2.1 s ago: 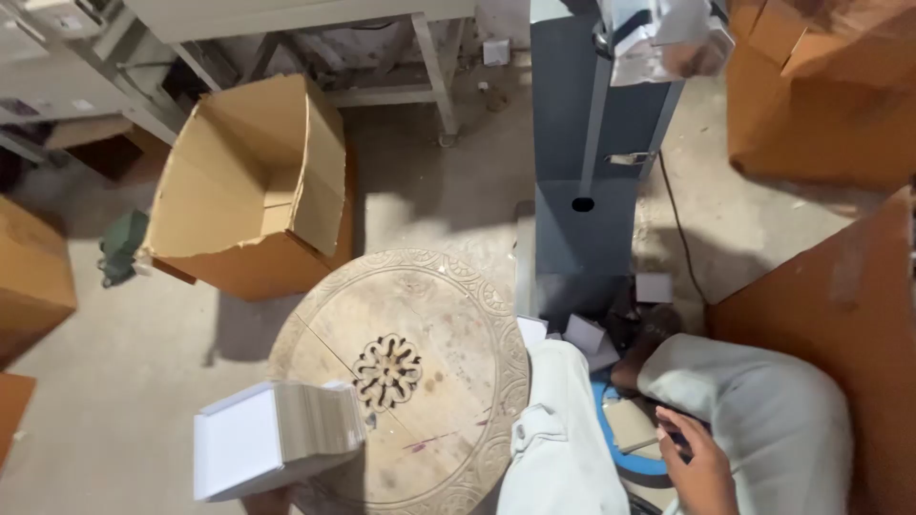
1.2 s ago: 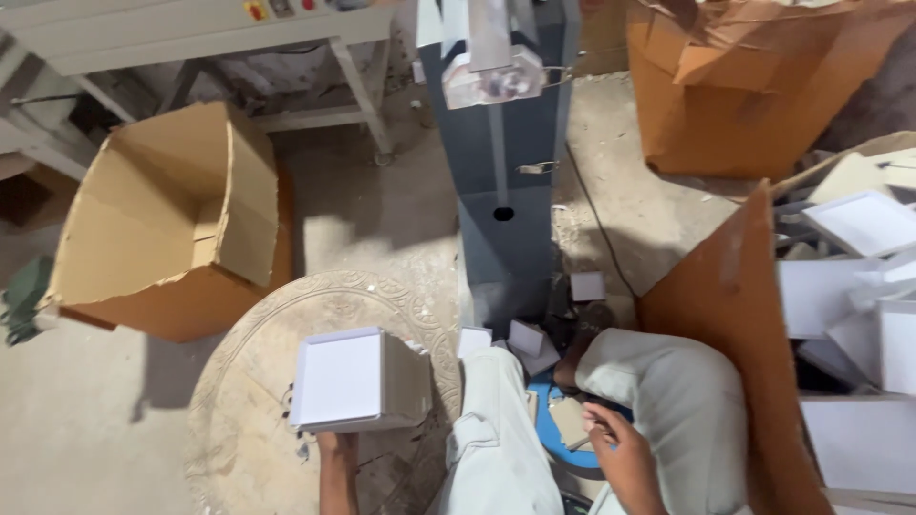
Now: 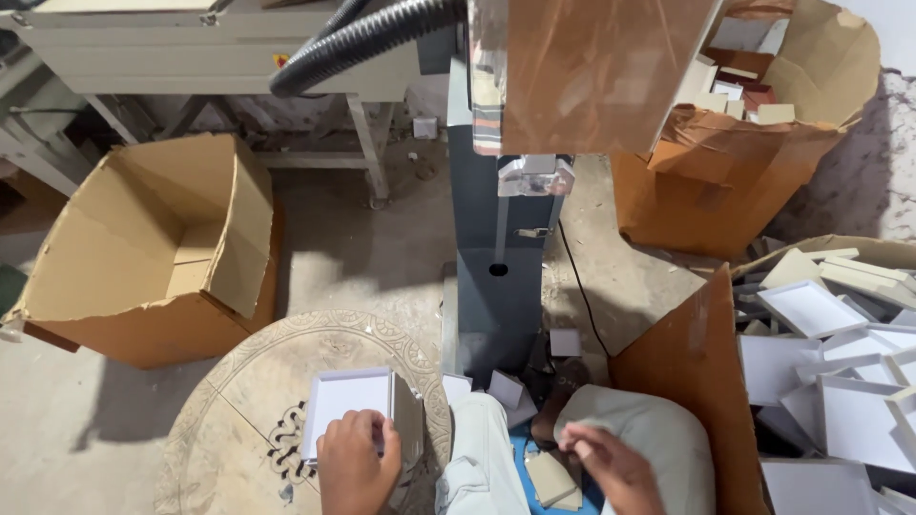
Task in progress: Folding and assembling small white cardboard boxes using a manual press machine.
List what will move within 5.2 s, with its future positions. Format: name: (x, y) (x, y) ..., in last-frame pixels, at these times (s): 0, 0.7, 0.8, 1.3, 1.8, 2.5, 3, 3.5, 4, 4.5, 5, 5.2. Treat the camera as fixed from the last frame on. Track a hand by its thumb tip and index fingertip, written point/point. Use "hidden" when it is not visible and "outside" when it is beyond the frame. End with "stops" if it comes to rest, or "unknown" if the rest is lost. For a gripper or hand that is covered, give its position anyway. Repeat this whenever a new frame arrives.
small white cardboard box: (349, 408) (458, 382) (517, 408) (547, 378) (535, 192) (532, 186) (522, 199) (547, 189) (527, 194) (550, 176) (534, 186) (534, 197)
left hand: (390, 425)/(381, 427) (427, 437)/(423, 425) (479, 441)/(472, 426) (504, 394)/(488, 369) (483, 187)/(487, 152) (481, 197)/(519, 162) (467, 193)/(473, 169) (499, 206)/(515, 187) (469, 192)/(478, 167) (488, 194)/(505, 170) (475, 194)/(478, 170) (493, 214)/(465, 165)
right hand: (585, 453)/(572, 438) (554, 438)/(551, 395) (553, 428)/(547, 372) (582, 390)/(592, 339) (567, 196)/(579, 155) (563, 199)/(575, 168) (566, 197)/(566, 166) (570, 216)/(574, 177) (571, 196)/(578, 158) (584, 185)/(607, 133) (573, 192)/(586, 155) (580, 224)/(591, 196)

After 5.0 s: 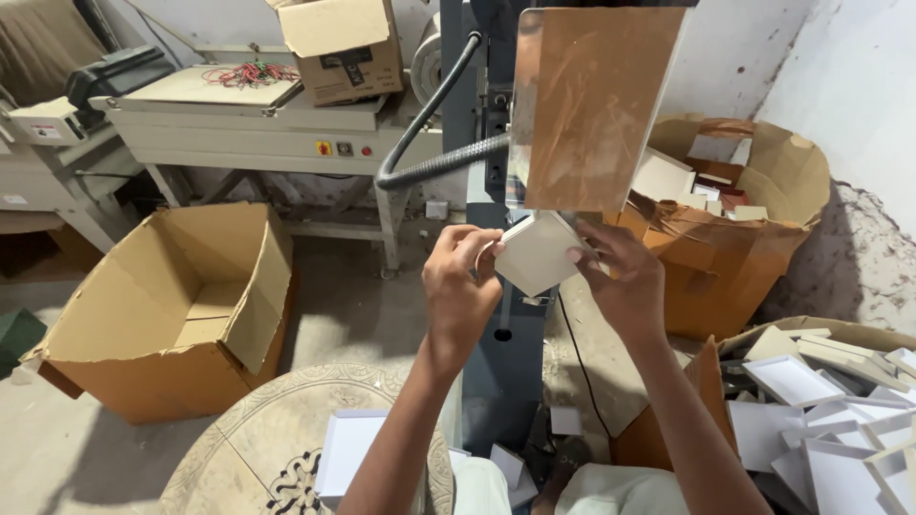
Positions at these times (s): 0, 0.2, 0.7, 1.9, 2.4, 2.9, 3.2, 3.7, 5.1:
small white cardboard box: (538, 252) (538, 261) (562, 380) hidden hidden hidden hidden hidden hidden
small white cardboard box: (352, 452) (352, 452) (352, 452) (354, 459) (531, 415) (532, 253) (528, 261) (538, 249) (556, 257)
left hand: (493, 249)/(496, 230) (507, 265)/(485, 228) (527, 466)/(480, 318) (393, 478)/(389, 471) (479, 410)/(477, 403) (492, 253)/(500, 224) (488, 260)/(499, 232) (494, 250)/(500, 230) (527, 265)/(535, 257)
right hand: (570, 254)/(580, 226) (576, 279)/(584, 258) (587, 442)/(594, 430) outside (569, 439)/(573, 386) (561, 259)/(568, 228) (563, 263)/(567, 237) (564, 260)/(577, 222) (567, 268)/(577, 236)

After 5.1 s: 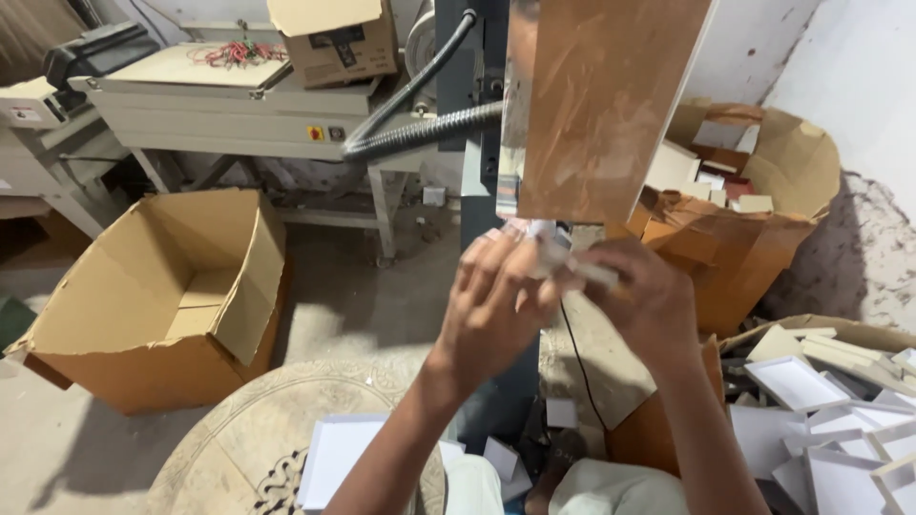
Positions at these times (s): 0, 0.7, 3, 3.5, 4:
small white cardboard box: (570, 263) (540, 257) hidden hidden (808, 363)
left hand: (537, 272)/(547, 265) (502, 248)/(500, 226) unknown

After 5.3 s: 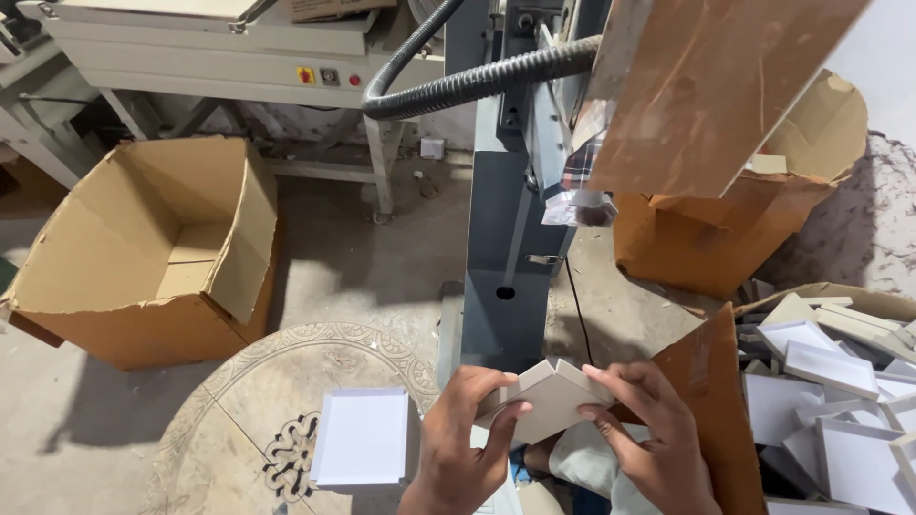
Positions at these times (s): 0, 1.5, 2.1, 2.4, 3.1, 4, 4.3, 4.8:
small white cardboard box: (547, 399) (578, 232) (578, 229) (574, 228) (574, 229) (574, 230) (595, 253) (669, 399)
left hand: (525, 402)/(504, 376) (532, 215)/(541, 198) (523, 217)/(538, 195) (521, 215)/(537, 194) (519, 217)/(534, 192) (518, 218)/(536, 192) (561, 278)/(521, 199) (586, 496)/(545, 311)
right hand: (585, 418)/(587, 369) (609, 235)/(619, 207) (610, 231)/(616, 211) (608, 231)/(616, 206) (613, 233)/(618, 199) (609, 227)/(620, 201) (623, 283)/(626, 257) (680, 487)/(775, 323)

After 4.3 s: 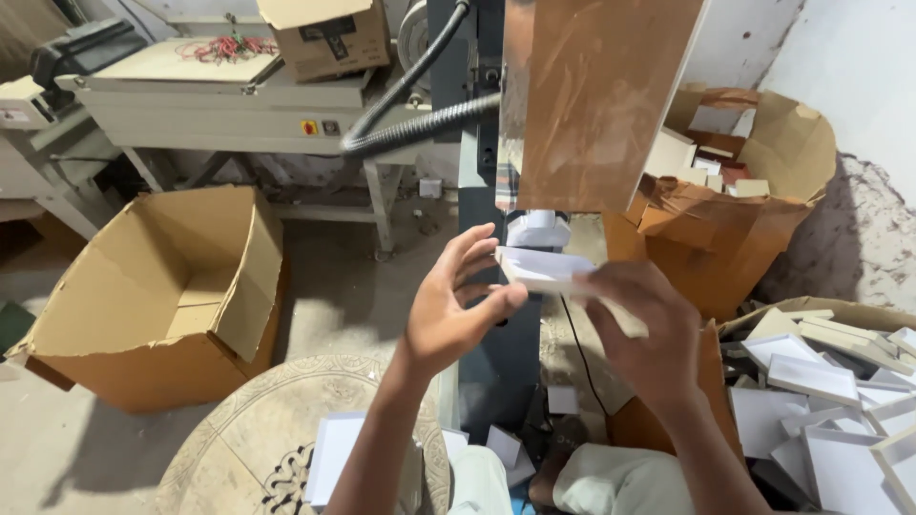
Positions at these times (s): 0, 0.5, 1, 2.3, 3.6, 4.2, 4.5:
small white cardboard box: (547, 270) (591, 386) (895, 414) hidden hidden hidden hidden
small white cardboard box: (336, 456) (336, 456) (336, 456) (546, 264) (537, 252) (533, 257) (561, 256)
left hand: (521, 294)/(487, 227) (539, 486)/(497, 320) (460, 449)/(437, 411) (504, 253)/(506, 228) (501, 250)/(524, 231) (487, 248)/(494, 227) (549, 273)/(555, 263)
right hand: (582, 299)/(583, 275) (632, 480)/(699, 324) outside/(901, 432) (573, 268)/(594, 226) (572, 257)/(579, 229) (567, 256)/(574, 227) (571, 278)/(572, 243)

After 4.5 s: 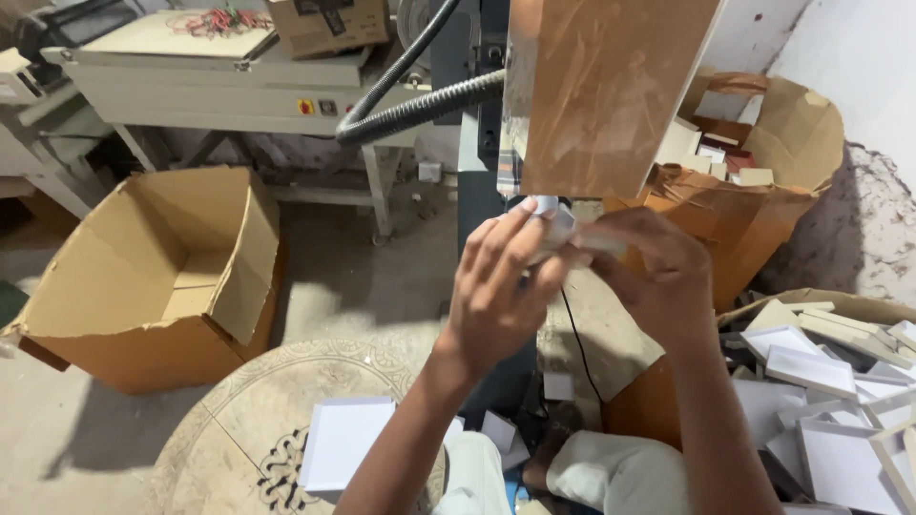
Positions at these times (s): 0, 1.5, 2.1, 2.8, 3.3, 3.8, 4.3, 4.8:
small white cardboard box: (570, 237) (605, 422) (701, 432) hidden hidden hidden hidden hidden
small white cardboard box: (343, 442) (343, 442) (343, 442) (348, 450) (556, 296) (545, 245) (572, 240) (548, 242)
left hand: (557, 256)/(564, 245) (517, 508)/(506, 322) (585, 492)/(564, 331) (383, 459)/(383, 445) (508, 288)/(507, 273) (503, 230)/(512, 211) (517, 241)/(528, 222) (490, 239)/(506, 214)
right hand: (579, 261)/(582, 224) outside/(690, 316) outside/(826, 384) (678, 480)/(712, 438) (575, 313)/(597, 265) (576, 245)/(590, 221) (598, 245)/(634, 205) (585, 241)/(595, 214)

